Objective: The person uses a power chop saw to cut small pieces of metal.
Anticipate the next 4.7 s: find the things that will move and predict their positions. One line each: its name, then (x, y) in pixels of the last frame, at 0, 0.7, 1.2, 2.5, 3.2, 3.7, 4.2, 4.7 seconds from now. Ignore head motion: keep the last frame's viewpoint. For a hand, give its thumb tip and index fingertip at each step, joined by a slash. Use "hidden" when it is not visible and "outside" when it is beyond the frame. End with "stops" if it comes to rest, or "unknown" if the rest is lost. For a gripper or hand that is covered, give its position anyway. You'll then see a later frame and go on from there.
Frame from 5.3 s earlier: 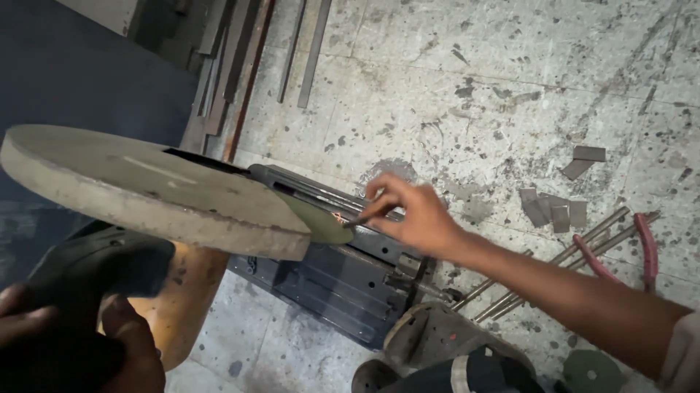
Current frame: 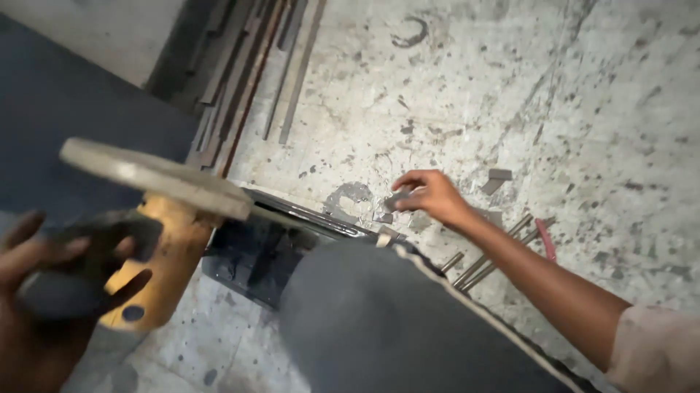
chop saw with yellow motor and black handle: (175, 213) (176, 183) (213, 187) (170, 208) (176, 213) (173, 213) (172, 207) (173, 207)
small flat rectangular metal piece: (397, 202) (406, 112) (414, 42) (324, 203) (322, 212) (321, 187) (305, 195) (305, 198)
left hand: (55, 255)/(34, 223) (160, 128)/(91, 128) (190, 151)/(142, 153) (114, 293)/(37, 241) (125, 288)/(44, 254) (120, 292)/(34, 253) (121, 285)/(36, 245) (122, 293)/(42, 244)
right hand: (399, 207)/(397, 192) (597, 236)/(585, 232) (428, 48)/(424, 32) (333, 206)/(335, 206) (330, 217)/(335, 218) (326, 196)/(317, 183) (314, 195)/(305, 188) (316, 201)/(306, 196)

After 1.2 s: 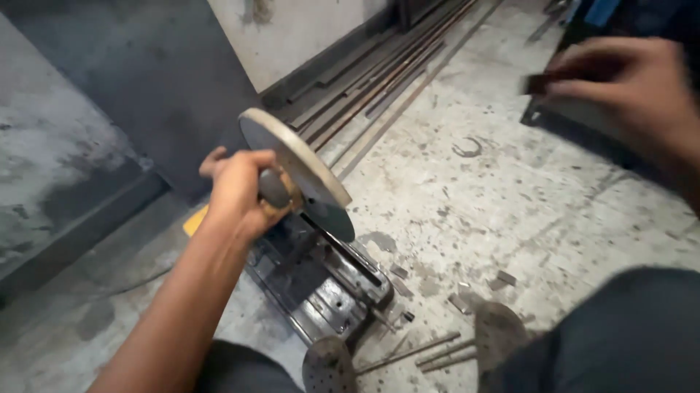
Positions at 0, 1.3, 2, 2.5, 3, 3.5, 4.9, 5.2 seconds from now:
chop saw with yellow motor and black handle: (287, 196) (245, 220) (250, 229) (249, 230) (249, 225) (249, 223) (254, 221) (256, 227)
small flat rectangular metal piece: (541, 84) (386, 227) (381, 236) (389, 215) (371, 220) (370, 221) (378, 224) (382, 230)
left hand: (275, 160)/(229, 148) (183, 306)/(127, 229) (194, 307)/(131, 245) (189, 312)/(124, 244) (191, 307)/(127, 238) (191, 313)/(131, 237) (186, 307)/(141, 231) (191, 315)/(143, 237)
right hand: (558, 95)/(558, 75) (394, 233)/(396, 234) (388, 244)/(392, 245) (392, 226)/(385, 210) (381, 223)/(372, 213) (381, 228)/(371, 220) (388, 220)/(385, 214) (392, 226)/(390, 221)

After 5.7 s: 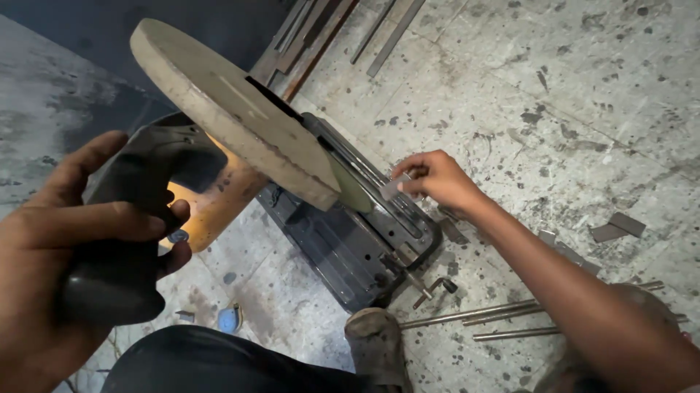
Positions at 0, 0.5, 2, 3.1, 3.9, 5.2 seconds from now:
small flat rectangular metal piece: (393, 188) (375, 187) (422, 172) (367, 180) (365, 181) (366, 174)
right hand: (400, 188)/(394, 179) (384, 183)/(373, 179) (422, 181)/(422, 168) (371, 179)/(376, 158) (372, 171)/(377, 154) (371, 166)/(376, 153)

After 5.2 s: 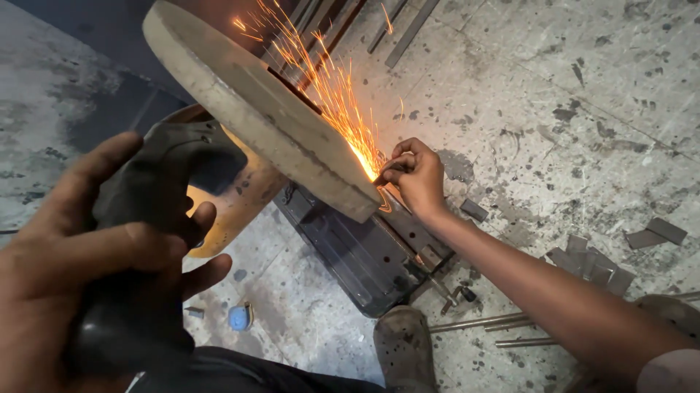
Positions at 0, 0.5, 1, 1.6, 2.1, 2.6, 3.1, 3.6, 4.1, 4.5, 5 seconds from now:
chop saw with yellow motor and black handle: (257, 158) (260, 162) (262, 170) (269, 164) (268, 160) (258, 159) (261, 164) (271, 173) (272, 177) (269, 182) (267, 176)
small flat rectangular metal piece: (382, 179) (391, 177) (390, 187) (387, 189) (383, 185) (386, 187) (413, 177) (394, 210) (392, 210) (397, 203) (391, 204)
left hand: (170, 247)/(121, 153) (166, 240)/(129, 150) (170, 244)/(132, 151) (171, 240)/(139, 147) (174, 241)/(139, 146) (172, 243)/(129, 146) (168, 230)/(129, 143) (172, 234)/(145, 145) (168, 238)/(137, 145) (164, 245)/(128, 149) (160, 237)/(135, 149)
right hand: (387, 171)/(392, 158) (396, 173)/(402, 152) (399, 186)/(398, 177) (395, 183)/(388, 180) (393, 179)/(382, 178) (391, 182)/(383, 179) (417, 182)/(419, 164) (399, 207)/(400, 212) (399, 212)/(402, 218) (405, 208)/(407, 200) (404, 208)/(408, 191)

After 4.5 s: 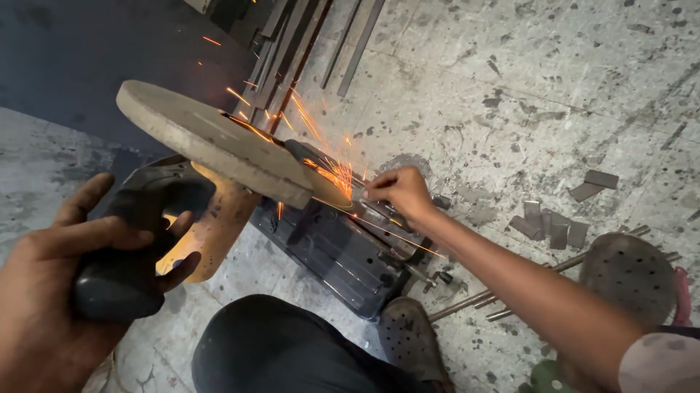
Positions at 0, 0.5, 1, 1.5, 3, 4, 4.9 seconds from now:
right hand: (367, 195)/(368, 188) (362, 193)/(361, 178) (363, 193)/(365, 169) (362, 193)/(367, 171) (370, 193)/(362, 189) (357, 175)/(352, 172) (367, 181)/(363, 182)

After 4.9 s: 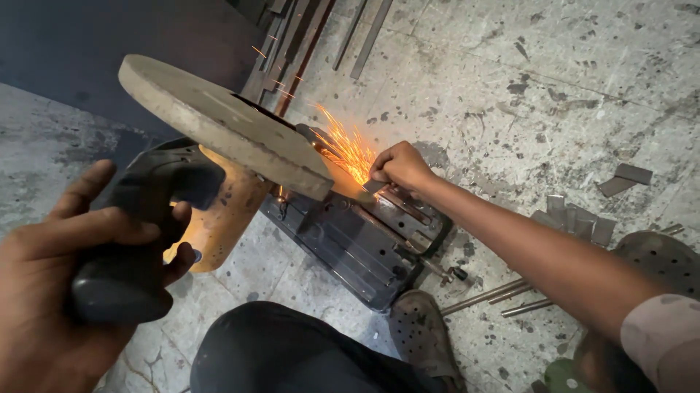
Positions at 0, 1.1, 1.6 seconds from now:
right hand: (376, 173)/(372, 174) (375, 171)/(368, 167) (504, 199)/(496, 192)

